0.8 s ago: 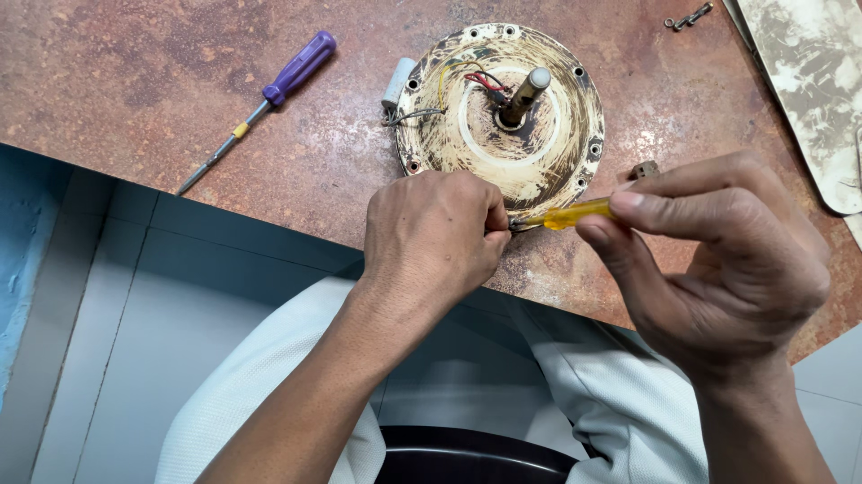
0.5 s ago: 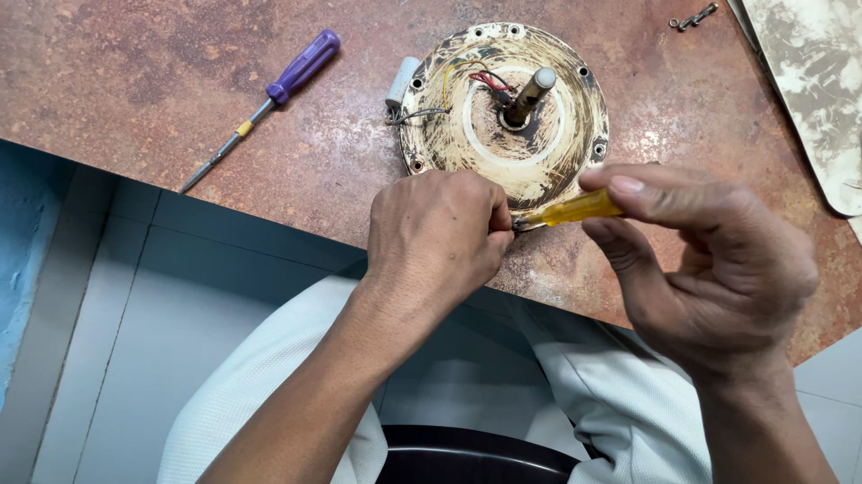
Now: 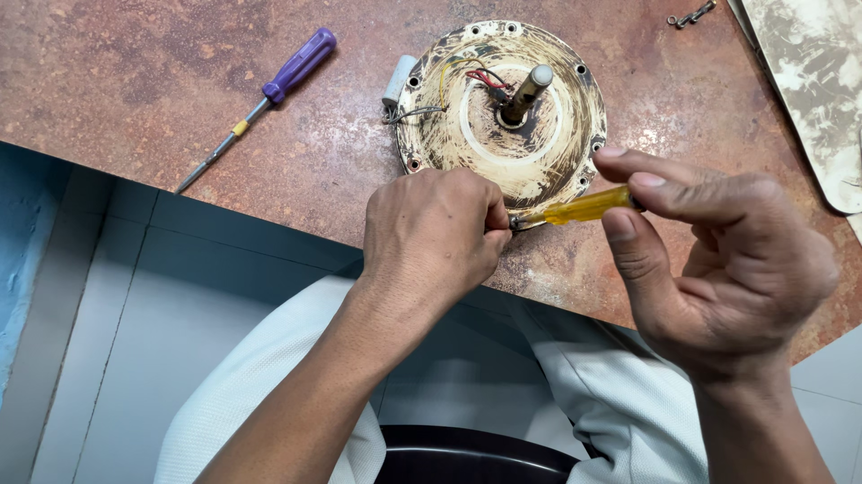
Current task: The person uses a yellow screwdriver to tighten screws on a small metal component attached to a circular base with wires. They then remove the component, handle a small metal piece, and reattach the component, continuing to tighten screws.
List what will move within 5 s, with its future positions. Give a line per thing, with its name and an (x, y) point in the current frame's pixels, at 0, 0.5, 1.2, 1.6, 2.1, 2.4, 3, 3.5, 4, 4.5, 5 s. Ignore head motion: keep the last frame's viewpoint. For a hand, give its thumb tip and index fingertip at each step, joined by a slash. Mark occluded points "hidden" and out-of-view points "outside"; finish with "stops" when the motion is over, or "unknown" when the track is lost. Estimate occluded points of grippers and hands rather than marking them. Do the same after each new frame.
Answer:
left hand: (498, 235)/(496, 232) (499, 235)/(497, 232) (500, 235)/(495, 235) (499, 235)/(496, 235) (499, 232)/(497, 232) (499, 236)/(496, 234) (505, 236)/(499, 233) (509, 237)/(501, 230) (497, 232)/(494, 209) (551, 213)/(568, 197) (569, 222)/(565, 199)
right hand: (611, 205)/(649, 192) (607, 213)/(630, 198) (597, 210)/(646, 182) (591, 222)/(635, 189) (598, 218)/(645, 178) (602, 217)/(648, 193) (592, 223)/(641, 191) (592, 213)/(627, 186) (605, 208)/(628, 181) (586, 215)/(636, 189) (605, 195)/(620, 164)

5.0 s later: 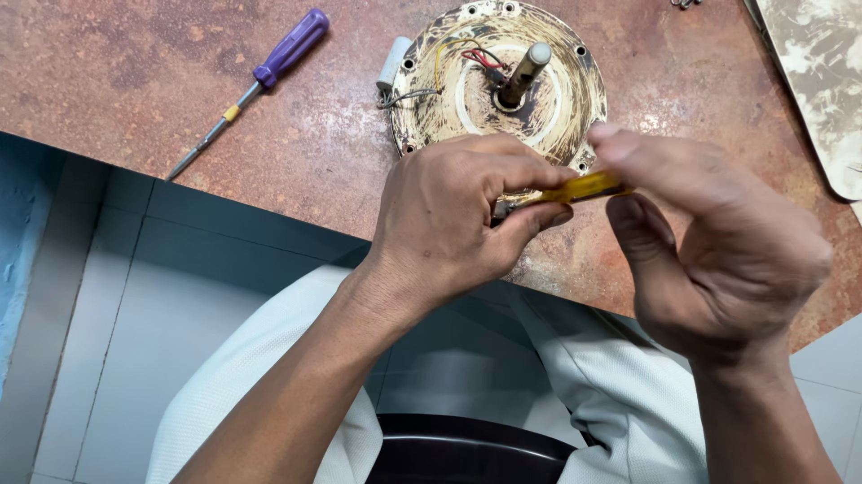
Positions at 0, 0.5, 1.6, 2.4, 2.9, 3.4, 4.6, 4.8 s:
yellow screwdriver: (574, 190) (564, 207) (568, 206) (568, 188) (571, 205) (578, 199) (597, 189) (599, 185)
left hand: (567, 214)/(563, 191) (590, 224)/(567, 196) (491, 191)/(526, 179) (537, 205)/(561, 184) (473, 154)/(522, 143) (472, 166)/(505, 136) (521, 225)/(510, 202) (479, 227)/(477, 222)
right hand: (603, 186)/(618, 154) (566, 223)/(637, 189) (572, 226)/(640, 204) (598, 187)/(615, 153) (579, 217)/(651, 190) (605, 196)/(647, 176) (576, 203)/(590, 174) (577, 196)/(595, 170)

